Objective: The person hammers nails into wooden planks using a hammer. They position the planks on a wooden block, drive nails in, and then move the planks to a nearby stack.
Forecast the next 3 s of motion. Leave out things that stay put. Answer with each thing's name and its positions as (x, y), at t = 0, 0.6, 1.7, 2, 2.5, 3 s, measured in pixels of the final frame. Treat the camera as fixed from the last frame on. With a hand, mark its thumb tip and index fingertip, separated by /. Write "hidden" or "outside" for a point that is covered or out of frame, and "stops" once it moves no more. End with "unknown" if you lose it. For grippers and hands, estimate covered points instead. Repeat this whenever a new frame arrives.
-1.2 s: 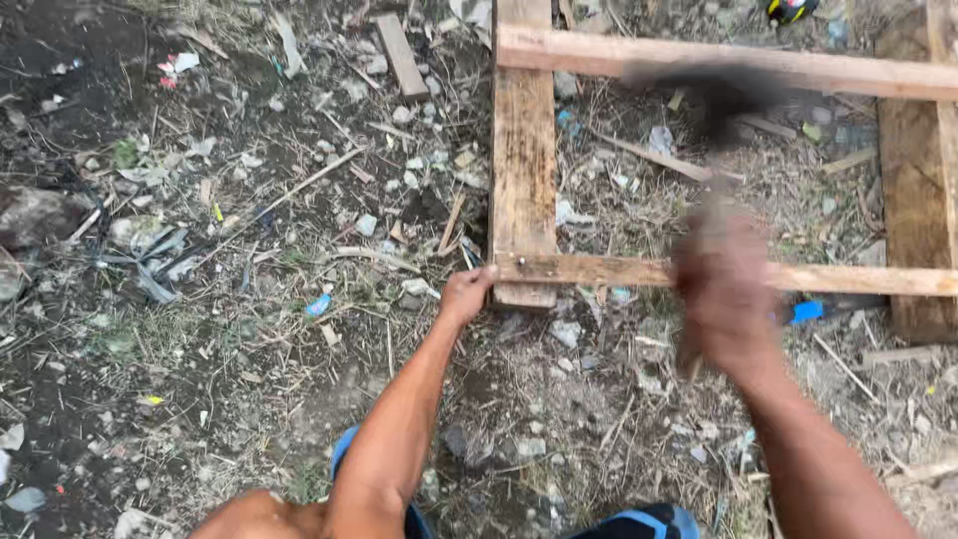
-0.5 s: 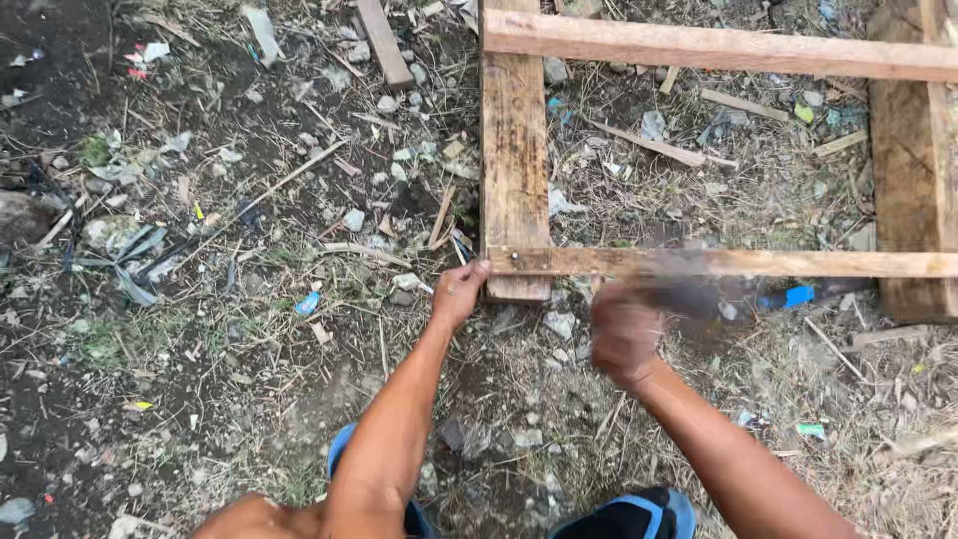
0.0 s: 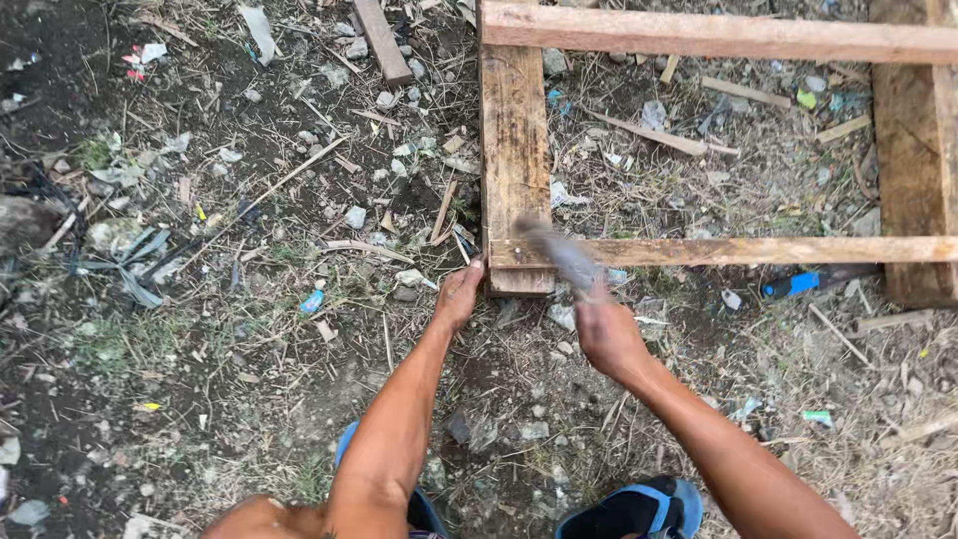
hammer with wooden handle: (576, 277) (609, 291) (549, 237) (642, 242) outside outside
left hand: (476, 268)/(482, 267) (558, 281)/(573, 225) (515, 220)/(532, 185) (560, 233)/(558, 181) outside outside
right hand: (625, 287)/(641, 282) (596, 283)/(601, 280) (536, 218)/(542, 220) (632, 203)/(627, 217) outside outside

